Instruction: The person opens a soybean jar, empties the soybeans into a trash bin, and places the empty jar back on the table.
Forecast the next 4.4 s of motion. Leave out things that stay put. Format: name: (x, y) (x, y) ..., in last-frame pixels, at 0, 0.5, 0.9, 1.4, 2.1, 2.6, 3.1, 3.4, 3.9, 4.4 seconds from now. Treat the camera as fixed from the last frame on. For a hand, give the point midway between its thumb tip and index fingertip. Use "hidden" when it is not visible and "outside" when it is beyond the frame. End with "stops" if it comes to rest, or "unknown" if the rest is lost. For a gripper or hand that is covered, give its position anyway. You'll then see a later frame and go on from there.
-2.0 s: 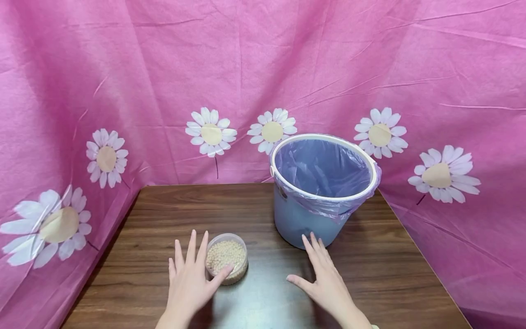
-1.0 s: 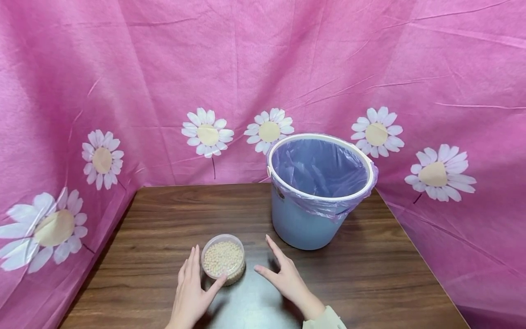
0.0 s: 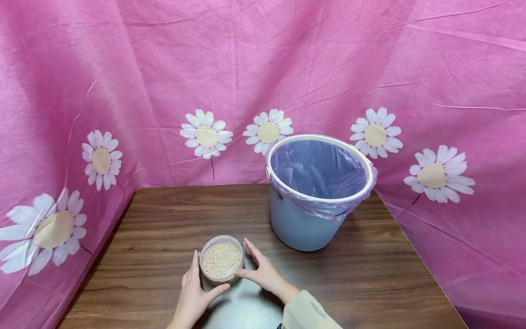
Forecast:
clear plastic jar: (222, 261) (223, 261) (223, 261) (225, 260) (228, 250) (237, 249) (240, 251) (242, 256) stops
round clear plastic lid: (222, 256) (222, 257) (223, 257) (224, 256) (228, 245) (237, 244) (240, 247) (242, 251) stops
yellow soybeans: (222, 260) (222, 260) (222, 261) (224, 260) (228, 249) (236, 249) (240, 251) (241, 256) stops
left hand: (214, 272) (217, 271) (219, 270) (220, 268) (224, 257) (236, 254) (240, 255) (240, 258) stops
right hand: (244, 257) (239, 261) (238, 260) (241, 259) (246, 248) (251, 249) (252, 252) (253, 254) stops

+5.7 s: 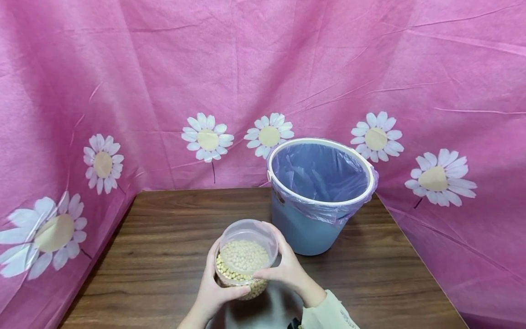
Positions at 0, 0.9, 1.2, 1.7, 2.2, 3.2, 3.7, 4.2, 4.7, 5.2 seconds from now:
clear plastic jar: (242, 265) (223, 258) (216, 253) (214, 242) (213, 233) (212, 215) (215, 207) (219, 199) (223, 194) (229, 184)
round clear plastic lid: (248, 248) (268, 241) (272, 245) (269, 255) (270, 262) (265, 272) stops
yellow soybeans: (242, 263) (222, 257) (215, 251) (214, 240) (212, 231) (210, 213) (214, 205) (218, 197) (221, 192) (228, 183)
left hand: (238, 264) (218, 260) (211, 253) (211, 243) (209, 234) (206, 216) (210, 206) (215, 197) (219, 191) (226, 180)
right hand: (262, 250) (280, 245) (284, 249) (280, 260) (281, 266) (279, 278) (280, 278) (283, 266) (290, 258) (302, 242)

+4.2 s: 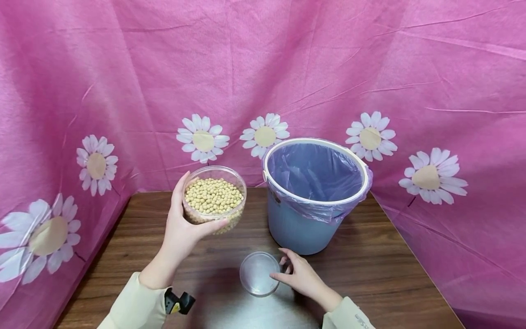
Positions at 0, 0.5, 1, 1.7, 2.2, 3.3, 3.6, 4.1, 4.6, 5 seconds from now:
clear plastic jar: (215, 199) (219, 194) (225, 185) (233, 173) (238, 168) (254, 155) (258, 150) (264, 145) stops
yellow soybeans: (214, 197) (217, 192) (223, 183) (231, 172) (236, 167) (255, 156) (261, 153) (270, 149) stops
left hand: (210, 197) (215, 192) (222, 180) (232, 166) (238, 160) (261, 146) (267, 140) (274, 137) (276, 137) (278, 137)
right hand: (280, 266) (286, 257) (298, 241) (338, 190) (377, 169) (359, 167) stops

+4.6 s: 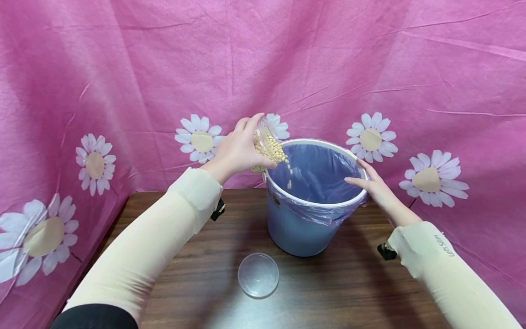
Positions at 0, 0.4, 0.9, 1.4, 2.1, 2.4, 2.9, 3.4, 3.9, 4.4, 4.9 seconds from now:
yellow soybeans: (270, 151) (272, 151) (272, 152) (276, 155) (277, 156) stops
left hand: (275, 138) (278, 138) (278, 139) (279, 140) (281, 143) (284, 143) (284, 144) stops

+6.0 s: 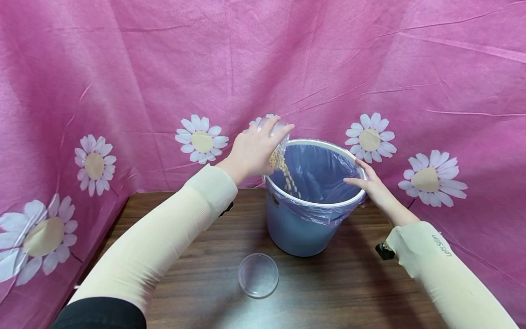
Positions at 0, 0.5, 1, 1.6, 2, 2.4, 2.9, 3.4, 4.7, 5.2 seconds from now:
clear plastic jar: (272, 145) (273, 145) (275, 145) (277, 145) (279, 146) (280, 146) (281, 147) (284, 150) stops
yellow soybeans: (278, 162) (277, 163) (274, 163) (277, 165) (283, 173) (289, 190) hidden hidden hidden hidden
left hand: (288, 147) (290, 148) (292, 149) (293, 147) (297, 147) (299, 146) (298, 146) (299, 147) (303, 152) (301, 157)

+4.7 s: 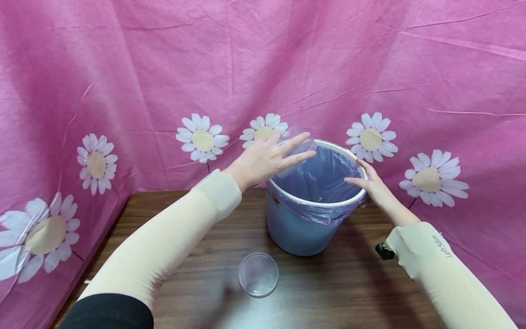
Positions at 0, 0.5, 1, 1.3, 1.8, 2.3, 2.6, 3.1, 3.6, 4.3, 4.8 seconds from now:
clear plastic jar: (289, 153) (285, 152) (284, 156) (283, 158) (275, 164) (262, 178) (253, 186) (236, 199) (227, 210) (218, 224) (218, 232)
left hand: (303, 151) (301, 156) (299, 161) (294, 160) (278, 167) (262, 180) (252, 188) (235, 201) (226, 214) (217, 229) (216, 239)

